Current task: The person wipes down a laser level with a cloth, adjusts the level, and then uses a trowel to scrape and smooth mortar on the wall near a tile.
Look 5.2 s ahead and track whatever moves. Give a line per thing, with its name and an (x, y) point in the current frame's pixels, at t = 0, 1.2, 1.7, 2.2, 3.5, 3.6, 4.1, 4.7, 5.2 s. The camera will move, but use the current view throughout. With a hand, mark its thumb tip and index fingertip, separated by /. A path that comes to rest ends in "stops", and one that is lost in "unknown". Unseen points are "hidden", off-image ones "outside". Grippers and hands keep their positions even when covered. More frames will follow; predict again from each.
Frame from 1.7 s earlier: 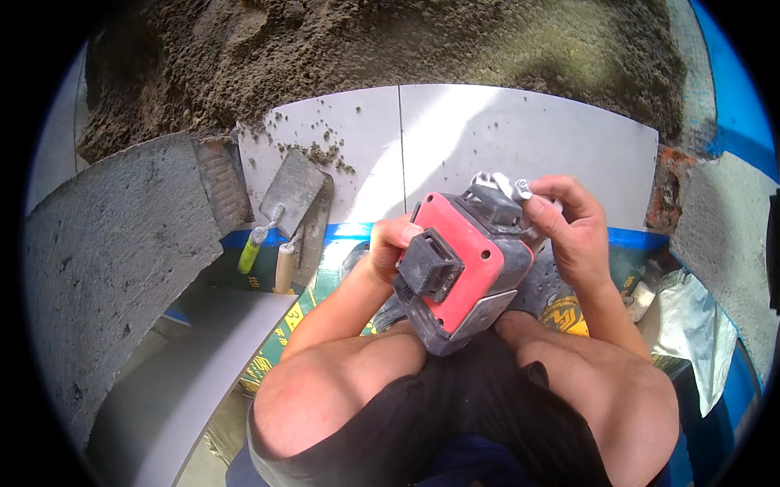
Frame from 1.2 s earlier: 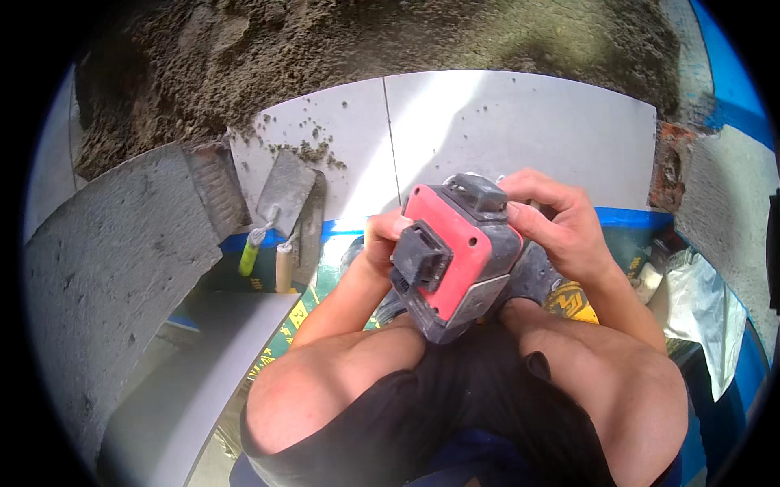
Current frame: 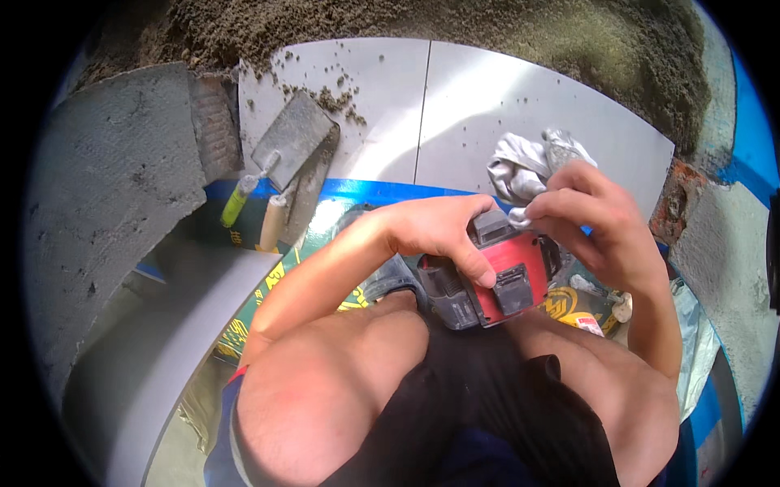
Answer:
red and black laser level: (490, 273) (482, 312) (480, 310) (475, 299) (493, 248) (495, 246) (515, 233) (514, 211) (510, 213)
white cloth: (531, 166) (561, 219) (528, 235) (517, 213) (500, 162) (510, 160) (535, 143) (558, 154) (547, 148)
left hand: (492, 287)/(504, 237) (528, 301)/(498, 288) (497, 271)/(509, 297) (493, 246)/(513, 272) (525, 234)/(510, 200) (524, 224)/(507, 194) (498, 191)/(523, 193) (504, 189)/(517, 179) (503, 194)/(513, 180)
right hand: (546, 228)/(539, 215) (538, 275)/(541, 261) (538, 277)/(547, 271) (518, 291)/(525, 280) (522, 219)/(521, 204) (522, 216)/(520, 197) (552, 233)/(563, 226) (559, 197)/(562, 196) (559, 189)/(566, 188)

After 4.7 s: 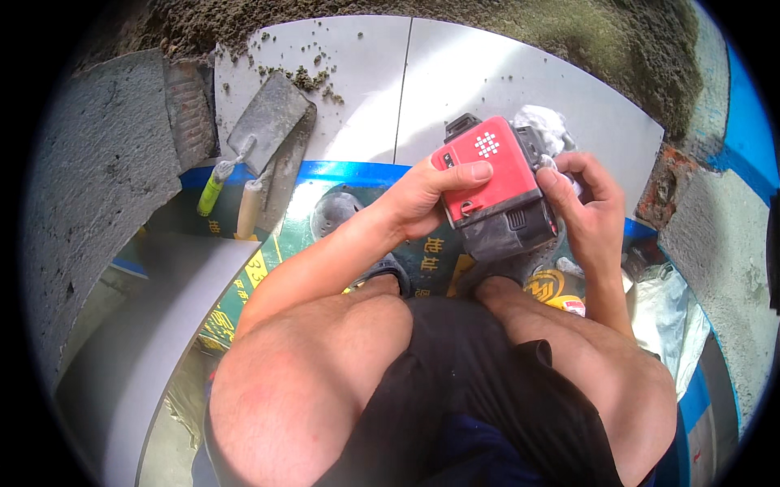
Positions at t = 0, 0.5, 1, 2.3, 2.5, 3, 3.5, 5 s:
red and black laser level: (497, 189) (493, 191) (484, 191) (471, 147) (461, 145) (468, 143) (469, 134) (458, 152)
white cloth: (544, 129) (532, 124) (540, 139) (546, 93) (539, 92) (537, 101) (545, 98) (533, 183)
left hand: (487, 165)/(500, 156) (486, 170)/(496, 157) (466, 162)/(482, 158) (494, 181)/(434, 118) (486, 175)/(424, 119) (489, 183)/(434, 108) (492, 175)/(437, 96) (461, 175)/(422, 144)
right hand: (545, 174)/(547, 173) (544, 166)/(552, 164) (543, 173)/(556, 171) (544, 148)/(550, 141) (528, 161)/(530, 144) (537, 152)/(544, 154) (540, 145)/(551, 147) (537, 181)/(545, 182)

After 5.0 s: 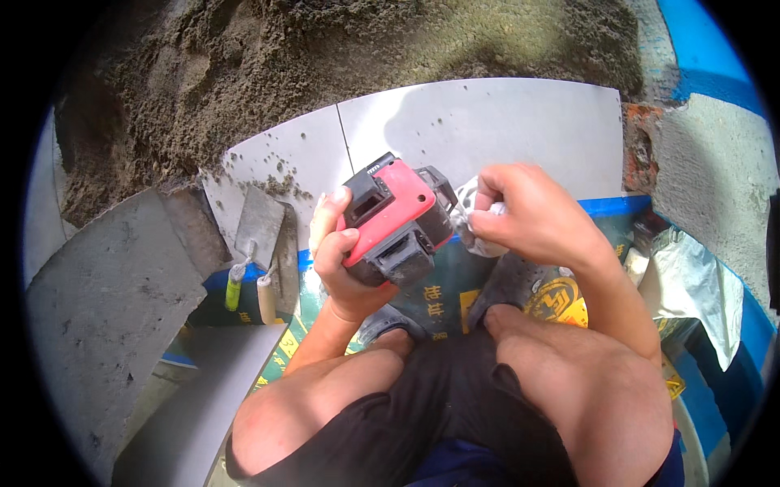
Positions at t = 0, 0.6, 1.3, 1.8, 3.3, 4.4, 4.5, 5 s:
red and black laser level: (392, 222) (372, 222) (308, 261) (347, 279) (440, 300) stops
white cloth: (478, 219) (493, 165) (423, 289) (523, 43) (597, 165) (611, 135) (611, 120) (600, 91)
left hand: (410, 236)/(351, 231) (384, 271)/(345, 189) (288, 234)/(352, 208) (308, 235)/(383, 232) (435, 324)/(444, 265) (411, 273)/(399, 218) (411, 276)/(400, 226) (422, 277)/(413, 229)
right hand: (479, 216)/(490, 212) (517, 178)/(518, 182) (441, 302)/(417, 292) (546, 61)/(536, 32) (570, 175)/(599, 173) (608, 146)/(620, 128) (602, 137)/(614, 120) (595, 106)/(610, 94)

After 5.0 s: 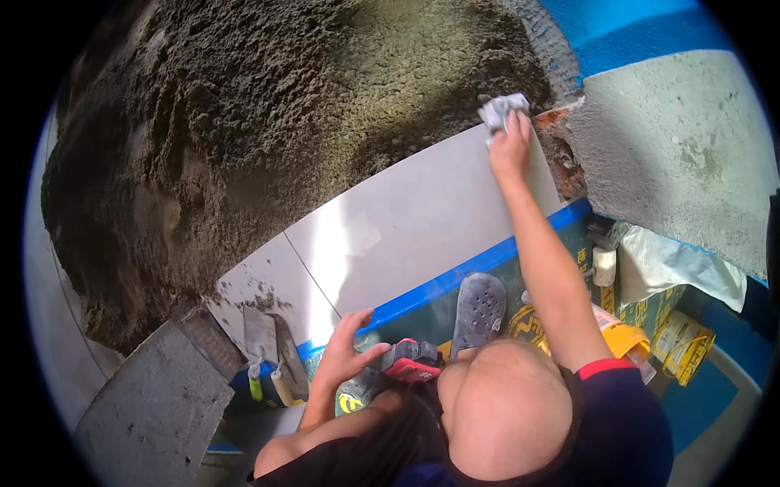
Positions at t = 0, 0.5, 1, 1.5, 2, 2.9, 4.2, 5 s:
white cloth: (502, 114) (467, 140) (490, 185) (371, 297) (348, 320) (187, 248) (211, 297) (171, 255)
flat trowel with green handle: (260, 342) (260, 342) (260, 342) (260, 342) (261, 342) (288, 403) (285, 396) (281, 398)
notched trowel with wooden handle: (290, 358) (290, 358) (290, 358) (290, 358) (288, 345) (329, 395) (324, 393) (318, 397)
left hand: (388, 349)/(371, 312) (386, 341)/(372, 311) (267, 360)/(238, 354) (290, 372)/(257, 356) (302, 379)/(277, 372) (342, 431)/(329, 433) (344, 424)/(330, 426) (338, 423)/(325, 424)
right hand: (502, 132)/(513, 111) (476, 172)/(465, 143) (489, 212)/(494, 182) (395, 291)/(369, 304) (376, 321)/(357, 331) (206, 241)/(186, 252) (222, 296)/(213, 299) (195, 248)/(173, 263)

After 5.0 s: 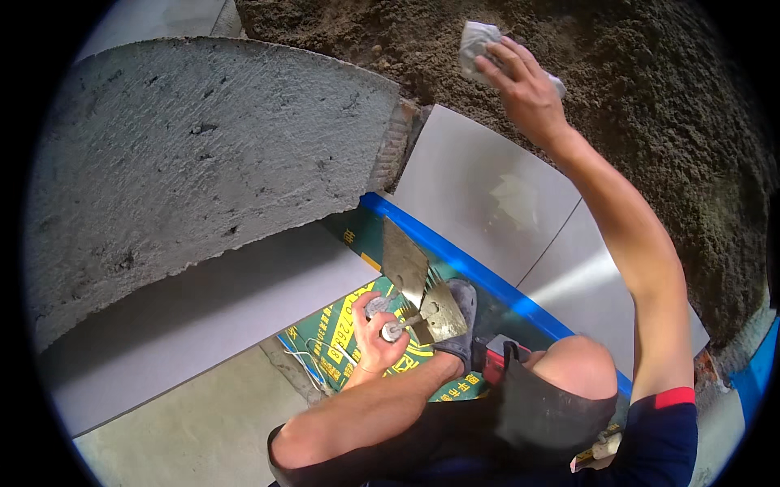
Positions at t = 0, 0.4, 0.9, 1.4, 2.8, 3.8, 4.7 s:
red and black laser level: (502, 359) (502, 359) (502, 359) (506, 362) (665, 382) stops
white cloth: (485, 51) (424, 203) hidden hidden hidden hidden hidden
flat trowel with green handle: (402, 268) (385, 244) (413, 202) (409, 189) stops
notched trowel with wooden handle: (439, 312) (419, 281) (452, 219) (468, 234) stops
left hand: (401, 330)/(394, 320) (397, 315)/(391, 308) (415, 258)/(402, 246) (476, 270)/(469, 241) (572, 360)/(575, 333) (573, 347)/(574, 327) (572, 334)/(572, 313)
right hand: (511, 81)/(479, 58) (436, 223)/(424, 198) (513, 263)/(507, 254) (508, 384)/(533, 334) (652, 386)/(670, 388) (649, 379)/(673, 387) (644, 378)/(671, 397)

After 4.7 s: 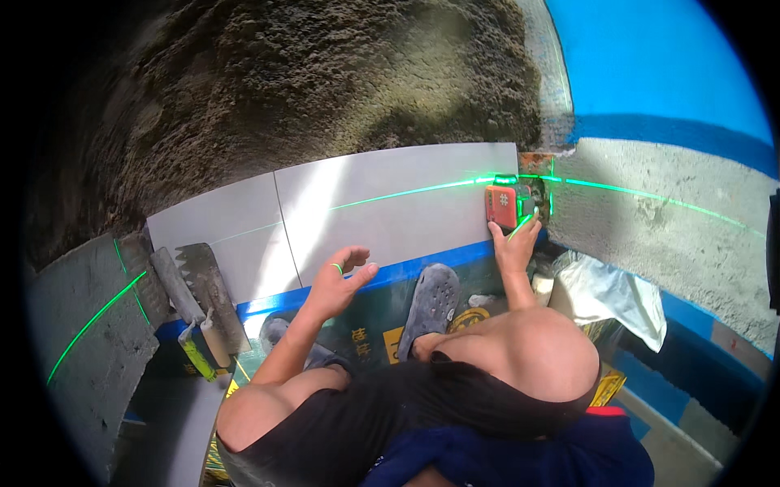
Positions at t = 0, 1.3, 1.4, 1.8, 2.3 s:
notched trowel with wooden handle: (210, 290) (212, 285) (212, 285) (245, 210) (374, 162)
left hand: (375, 267)/(366, 254) (231, 320)/(217, 318) (234, 320)/(219, 318) (292, 247)/(279, 232) (344, 262)/(353, 240)
right hand: (495, 226)/(537, 209) (429, 230)/(425, 218) (415, 240)/(409, 228) (376, 273)/(361, 254) (374, 262)/(367, 248)

